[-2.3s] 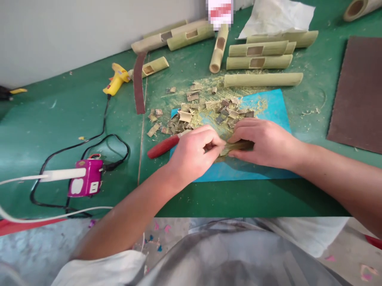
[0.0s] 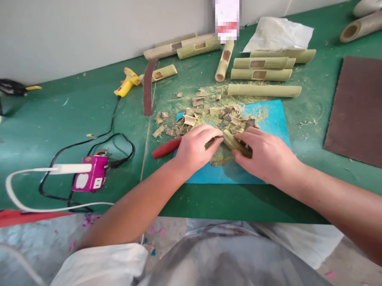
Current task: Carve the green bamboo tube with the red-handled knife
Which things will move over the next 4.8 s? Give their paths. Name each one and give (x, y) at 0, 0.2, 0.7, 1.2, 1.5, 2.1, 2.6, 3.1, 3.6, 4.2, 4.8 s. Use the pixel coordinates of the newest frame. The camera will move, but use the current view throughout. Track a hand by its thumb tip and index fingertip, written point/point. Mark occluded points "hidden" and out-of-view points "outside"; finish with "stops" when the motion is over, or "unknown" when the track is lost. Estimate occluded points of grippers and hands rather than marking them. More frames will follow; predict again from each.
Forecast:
small dark sandpaper piece: (210, 143) (211, 143) (211, 144) (212, 146) (212, 146) (217, 133) (216, 133) (217, 135) (218, 132) (219, 133) (225, 142)
left hand: (221, 137)/(223, 139) (222, 136)/(223, 139) (222, 141)/(219, 147) (221, 143)/(220, 148) (222, 140)/(222, 146) (223, 137)/(221, 132) (221, 135)/(221, 141) (223, 138)/(224, 143) (224, 135)/(224, 139) (223, 135)/(219, 145) (223, 138)/(220, 129)
right hand: (237, 150)/(237, 149) (236, 150)/(236, 149) (236, 151)/(236, 150) (235, 151)/(234, 149) (235, 151)/(234, 148) (235, 150)/(234, 145) (236, 149)/(230, 145) (238, 150)/(231, 146) (238, 149)/(231, 141) stops

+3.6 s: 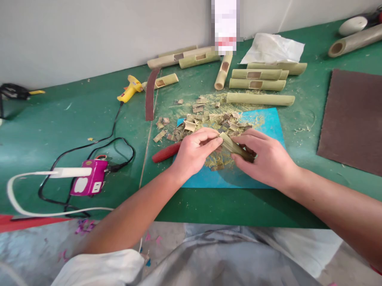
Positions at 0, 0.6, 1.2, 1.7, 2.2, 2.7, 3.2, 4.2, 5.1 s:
small dark sandpaper piece: (217, 137) (218, 138) (224, 147) (218, 166) (211, 144) (214, 136) (214, 140) (219, 147) (221, 151)
left hand: (223, 140)/(223, 145) (221, 141)/(218, 150) (222, 143)/(219, 135) (217, 161)/(216, 158) (213, 140)/(211, 145) (215, 141)/(213, 136) (217, 140)/(212, 132) (222, 151)/(225, 146) (228, 158)/(226, 153)
right hand: (237, 154)/(229, 147) (235, 157)/(229, 150) (234, 155)/(228, 148) (235, 146)/(234, 140) (235, 150)/(232, 139) (232, 154)/(226, 145) (239, 153)/(228, 141) (233, 157)/(236, 153) (232, 160)/(236, 156)

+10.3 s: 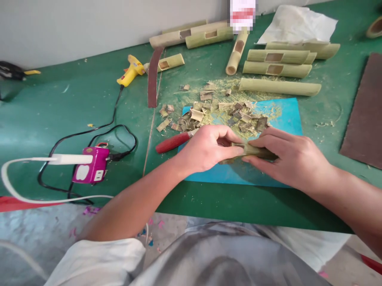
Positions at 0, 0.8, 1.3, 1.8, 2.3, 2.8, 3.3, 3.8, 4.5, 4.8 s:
left hand: (247, 154)/(241, 147) (244, 155)/(242, 149) (246, 154)/(239, 148) (252, 152)/(233, 147) (247, 155)/(239, 149) (245, 154)/(241, 148) (248, 150)/(242, 145) (243, 152)/(243, 150) (246, 152)/(243, 148) (242, 153)/(245, 148)

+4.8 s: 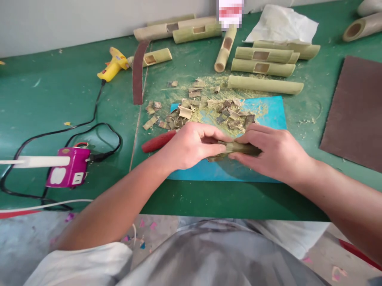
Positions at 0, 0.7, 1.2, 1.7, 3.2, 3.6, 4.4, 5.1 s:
green bamboo tube: (243, 148) (245, 147) (245, 147) (244, 149) (244, 149) (245, 149) (247, 141) (246, 143)
left hand: (230, 150)/(233, 145) (236, 147)/(232, 140) (233, 149)/(232, 145) (233, 151)/(234, 146) (231, 151)/(237, 135) (232, 150)/(235, 140) (222, 132)/(217, 133) (221, 136)/(219, 137)
right hand: (234, 152)/(240, 152) (234, 150)/(241, 152) (235, 151)/(241, 152) (235, 152)/(241, 152) (234, 155)/(239, 152) (235, 153)/(242, 152) (239, 146)/(240, 142) (242, 147)/(235, 141)

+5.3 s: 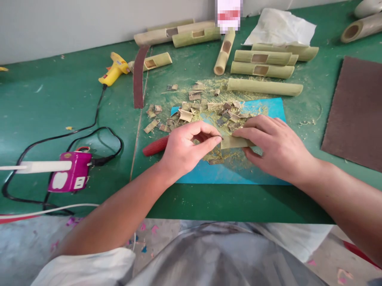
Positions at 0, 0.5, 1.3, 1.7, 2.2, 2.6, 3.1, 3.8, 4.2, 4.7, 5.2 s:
green bamboo tube: (247, 141) (252, 133) (246, 143) (245, 144) (241, 144) (243, 143) (243, 143) (243, 143) (243, 144) (241, 146) (241, 149)
small dark sandpaper piece: (221, 138) (220, 137) (220, 137) (220, 141) (219, 143) (220, 142) (220, 141) (221, 143) (209, 150) hidden hidden
left hand: (220, 138)/(219, 139) (219, 138)/(218, 139) (219, 139)/(221, 136) (219, 142)/(220, 143) (219, 145)/(224, 143) (219, 143)/(222, 143) (221, 139)/(229, 140) (220, 143)/(224, 143) (220, 141)/(224, 146) (220, 145)/(221, 150) (220, 141)/(220, 145)
right hand: (246, 144)/(232, 136) (251, 137)/(240, 129) (247, 149)/(232, 138) (247, 149)/(232, 140) (238, 150)/(233, 141) (235, 150)/(235, 142) (236, 150)/(236, 143) (236, 149)/(236, 144) (238, 150)/(236, 143) (236, 148)/(238, 146) (242, 153)/(242, 152)

